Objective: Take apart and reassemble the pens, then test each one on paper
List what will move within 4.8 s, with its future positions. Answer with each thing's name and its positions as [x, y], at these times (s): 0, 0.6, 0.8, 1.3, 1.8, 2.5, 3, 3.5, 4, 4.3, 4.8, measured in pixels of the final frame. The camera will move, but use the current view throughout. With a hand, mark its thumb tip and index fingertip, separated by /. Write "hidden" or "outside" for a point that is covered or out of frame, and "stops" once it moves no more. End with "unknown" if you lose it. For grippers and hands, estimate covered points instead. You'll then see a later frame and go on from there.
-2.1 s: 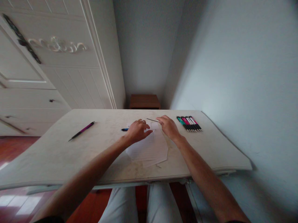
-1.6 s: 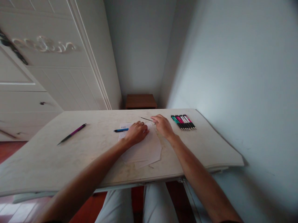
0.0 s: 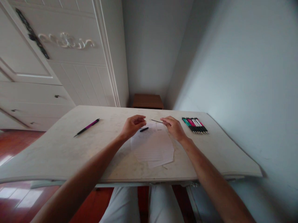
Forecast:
left hand: [147, 123]/[145, 118] [146, 124]/[146, 122] [144, 124]/[146, 122] [145, 125]/[147, 124] [145, 125]/[147, 124] [145, 126]/[148, 126] [145, 128]/[148, 127] [146, 126]/[147, 127] [145, 125]/[147, 126] [147, 126]/[147, 124] [140, 129]/[141, 124]

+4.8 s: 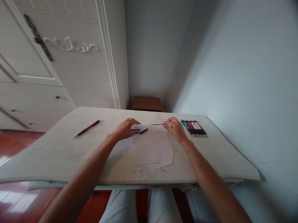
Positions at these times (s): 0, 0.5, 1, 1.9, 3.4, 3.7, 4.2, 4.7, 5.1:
blue pen barrel: [136, 129] [136, 126] [138, 125] [144, 129] [140, 123] [138, 122] [139, 123] [140, 125] [141, 125]
thin ink refill: [158, 125] [158, 125] [155, 124] [154, 128] [151, 124] [148, 123] [150, 124] [153, 125] [153, 126]
left hand: [140, 131]/[141, 125] [135, 126]/[135, 127] [139, 126]/[139, 125] [144, 130]/[145, 129] [141, 124]/[142, 124] [138, 122]/[140, 122] [141, 124]/[142, 124] [142, 125]/[143, 125] [143, 125]/[143, 126]
right hand: [164, 125]/[162, 124] [163, 125]/[161, 124] [162, 125]/[160, 124] [158, 127]/[156, 127] [163, 124]/[162, 125] [160, 132]/[159, 133] [161, 126]/[160, 128] stops

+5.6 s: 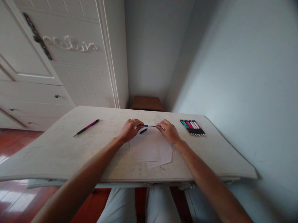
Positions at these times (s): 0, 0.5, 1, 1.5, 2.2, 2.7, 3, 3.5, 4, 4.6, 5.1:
blue pen barrel: [142, 125] [143, 126] [140, 120] [139, 117] [138, 119] [138, 121] [138, 122] [140, 123] [142, 124] [144, 126] [148, 126]
thin ink refill: [152, 126] [153, 127] [151, 119] [147, 113] [148, 115] [148, 121] [148, 122] [150, 123] [150, 124] hidden hidden
black pen grip section: [143, 131] [143, 131] [143, 131] [143, 131] [148, 134] [160, 122] [160, 122] [158, 124] [156, 125] [155, 126] [155, 127]
left hand: [143, 126]/[144, 126] [144, 127]/[144, 127] [141, 121]/[141, 121] [140, 119]/[139, 118] [140, 119]/[139, 119] [138, 122]/[139, 121] [139, 122]/[140, 122] [140, 124]/[142, 123] [142, 125]/[143, 125] [144, 126]/[145, 126] [145, 127]/[146, 128]
right hand: [157, 127]/[155, 127] [158, 124]/[156, 124] [169, 120]/[166, 118] [151, 133]/[143, 128] [151, 134]/[146, 131] [162, 124]/[158, 121] [161, 124]/[158, 122] [160, 125]/[156, 124] [159, 125]/[154, 124] [154, 127]/[151, 124] [153, 128]/[151, 128]

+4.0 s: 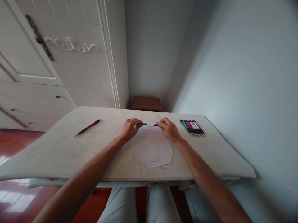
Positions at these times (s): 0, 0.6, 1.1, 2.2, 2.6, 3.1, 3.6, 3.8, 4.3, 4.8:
blue pen barrel: [142, 124] [145, 126] [148, 126] [147, 122] [148, 123] stops
left hand: [143, 125]/[144, 125] [144, 126]/[145, 126] [146, 127]/[147, 128] [146, 125]/[146, 117] [144, 120]/[145, 124] [144, 121]/[145, 123] [144, 121]/[144, 127] [145, 126]/[146, 121] [145, 125]/[146, 123] [145, 123]/[144, 127]
right hand: [159, 125]/[154, 124] [154, 127]/[152, 124] [153, 128]/[152, 128] [157, 124]/[156, 126] stops

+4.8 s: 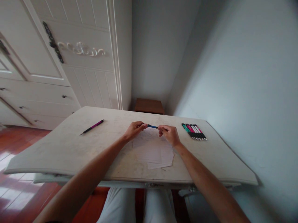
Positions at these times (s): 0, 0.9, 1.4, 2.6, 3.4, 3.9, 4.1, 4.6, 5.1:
blue pen barrel: [151, 126] [151, 125] [152, 125] [152, 126] [147, 120] [147, 122] [147, 123] [148, 123] [150, 125]
black pen grip section: [159, 128] [159, 127] [161, 127] [159, 128] [155, 121] [154, 123] [155, 124] [156, 125] [158, 126]
small metal pen tip: hidden hidden hidden hidden [167, 128] [165, 126] [164, 125] [162, 126] [161, 126]
left hand: [147, 125]/[147, 128] [146, 123]/[146, 122] [147, 123]/[146, 128] [148, 125]/[148, 123] [144, 121]/[143, 119] [144, 122]/[143, 121] [144, 123]/[144, 122] [145, 123]/[144, 122] [146, 126]/[146, 124]
right hand: [159, 127]/[157, 130] [159, 127]/[160, 124] [158, 128]/[160, 127] [158, 127]/[158, 130] [174, 117]/[171, 117] [167, 126]/[165, 127] [165, 126]/[164, 124] [162, 127]/[161, 125] [161, 128]/[160, 127]

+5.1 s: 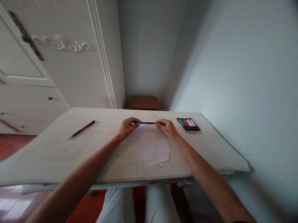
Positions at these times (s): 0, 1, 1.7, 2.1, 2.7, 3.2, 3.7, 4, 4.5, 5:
blue pen barrel: [144, 123] [144, 120] [146, 121] [145, 121] [146, 121] [145, 121] [130, 122] [125, 122] [123, 124] [124, 126]
black pen grip section: [152, 123] [154, 121] [154, 122] [154, 121] [155, 121] [153, 123] [134, 131] [127, 130] [128, 134] [128, 136]
small metal pen tip: [156, 123] hidden hidden hidden [159, 121] [149, 128] [137, 136] [128, 136] [129, 138] [129, 141]
left hand: [140, 124]/[140, 122] [141, 124]/[140, 118] [140, 121]/[140, 119] [141, 123]/[140, 120] [141, 123]/[141, 121] [140, 122]/[140, 118] [127, 110]/[129, 116] [123, 109]/[125, 114] [122, 113]/[122, 116] [124, 114]/[125, 116]
right hand: [156, 125]/[155, 124] [158, 120]/[158, 124] [158, 120]/[157, 124] [158, 120]/[158, 124] [159, 121]/[159, 124] [156, 123]/[156, 126] [161, 118]/[156, 122] [158, 121]/[154, 124] stops

